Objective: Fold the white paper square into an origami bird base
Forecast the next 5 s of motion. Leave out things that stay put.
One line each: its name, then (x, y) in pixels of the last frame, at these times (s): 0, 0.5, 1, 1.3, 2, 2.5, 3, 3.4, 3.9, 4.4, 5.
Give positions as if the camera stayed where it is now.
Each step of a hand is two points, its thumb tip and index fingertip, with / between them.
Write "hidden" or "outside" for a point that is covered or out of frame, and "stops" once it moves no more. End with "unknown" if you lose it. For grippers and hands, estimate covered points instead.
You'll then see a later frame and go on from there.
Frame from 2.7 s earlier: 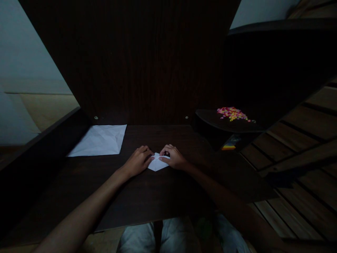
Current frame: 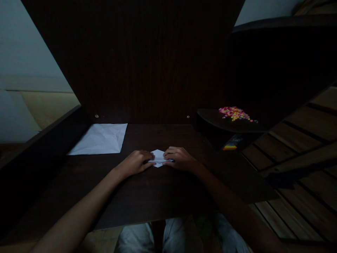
folded white origami paper: (158, 159) (158, 159) (158, 158) (158, 157) (161, 160) (162, 159) (163, 150) stops
left hand: (155, 164)/(156, 161) (157, 160)/(156, 162) (149, 161)/(158, 159) (142, 160)/(156, 158) (156, 174)/(165, 164) (159, 175)/(164, 164) (153, 160)/(157, 161) (145, 163)/(155, 162) (153, 165)/(157, 167) (158, 166)/(159, 164) (157, 167)/(158, 161)
right hand: (164, 164)/(164, 162) (160, 162)/(163, 162) (163, 161)/(162, 159) (168, 159)/(166, 159) (165, 155)/(162, 146) (165, 154)/(163, 144) (168, 148)/(171, 141) (169, 147)/(171, 142) (163, 155)/(169, 142) (161, 163)/(166, 141) (161, 163)/(166, 141)

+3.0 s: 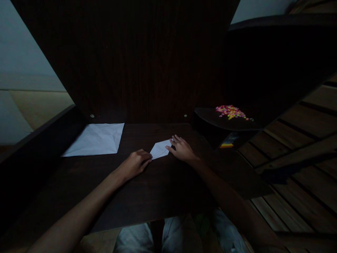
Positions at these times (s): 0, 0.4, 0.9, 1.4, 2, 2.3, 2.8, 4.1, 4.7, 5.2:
folded white origami paper: (160, 150) (160, 149) (159, 150) (160, 151) (159, 151) (160, 151) (160, 152) (157, 154) (156, 161) (156, 160)
left hand: (151, 160)/(155, 161) (142, 163)/(153, 162) (151, 165)/(154, 167) (156, 165)/(156, 164) (155, 167)/(156, 161) (153, 167)/(161, 158) (151, 167)/(161, 156) (156, 160)/(157, 155) (153, 162)/(162, 156) (153, 161)/(159, 158)
right hand: (166, 147)/(169, 140) (166, 147)/(169, 141) (160, 154)/(166, 141) (159, 162)/(163, 140) (159, 163)/(164, 141) (161, 159)/(165, 139) (167, 156)/(166, 138) (159, 155)/(161, 153) (162, 157)/(160, 155) (158, 158)/(154, 153)

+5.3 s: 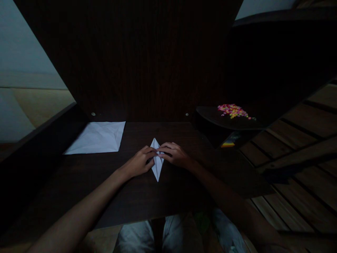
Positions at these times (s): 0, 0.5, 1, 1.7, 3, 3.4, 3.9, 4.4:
left hand: (155, 160)/(161, 157) (154, 159)/(159, 152) (159, 157)/(159, 153) (154, 157)/(159, 156) (155, 158)/(157, 152) (152, 158)/(153, 155) (152, 158)/(150, 158) (155, 158)/(156, 159)
right hand: (160, 156)/(156, 152) (159, 156)/(156, 155) (160, 160)/(158, 158) (161, 158)/(159, 155) (159, 157)/(158, 156) (160, 156)/(161, 157) (160, 156)/(161, 157) (156, 159)/(156, 160)

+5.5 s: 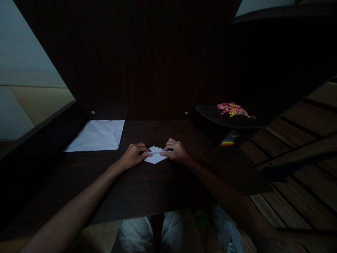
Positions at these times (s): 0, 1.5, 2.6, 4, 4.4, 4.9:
right hand: (159, 154)/(164, 155) (157, 156)/(159, 158) (157, 157)/(160, 160) (161, 154)/(160, 154) (160, 152)/(158, 153) (160, 152)/(156, 149)

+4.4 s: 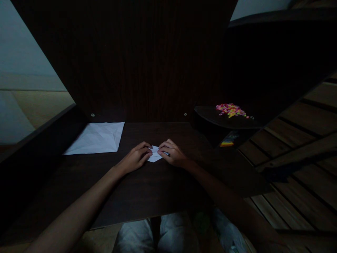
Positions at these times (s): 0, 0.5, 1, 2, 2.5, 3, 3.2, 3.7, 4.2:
folded white origami paper: (155, 154) (155, 151) (156, 155) (158, 160) (154, 153) (154, 154) (154, 153) (156, 152) (158, 152)
left hand: (152, 154)/(154, 154) (152, 156)/(155, 152) (154, 156)/(153, 150) (157, 164)/(154, 145) (150, 154)/(153, 151) (150, 161)/(155, 155) (151, 161)/(154, 158) (152, 157)/(152, 159) (153, 155)/(154, 156)
right hand: (159, 154)/(157, 154) (159, 154)/(155, 151) (157, 156)/(154, 150) (158, 158)/(157, 154) (158, 156)/(154, 157) (159, 159)/(155, 160) (158, 162)/(155, 160) (161, 156)/(162, 157) (162, 155)/(163, 154)

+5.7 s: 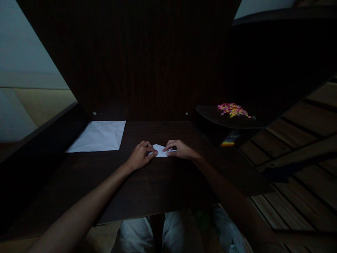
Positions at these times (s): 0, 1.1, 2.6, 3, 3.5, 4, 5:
folded white origami paper: (160, 151) (158, 152) (153, 158) stops
left hand: (157, 154)/(158, 154) (155, 154)/(157, 155) (154, 166)/(160, 158) (155, 165)/(160, 160) (158, 168)/(163, 157) stops
right hand: (167, 155)/(163, 152) (165, 151)/(164, 150) (160, 152)/(159, 150) (160, 153)/(159, 150) (162, 155)/(159, 144) (163, 153)/(160, 150) (163, 152)/(159, 149)

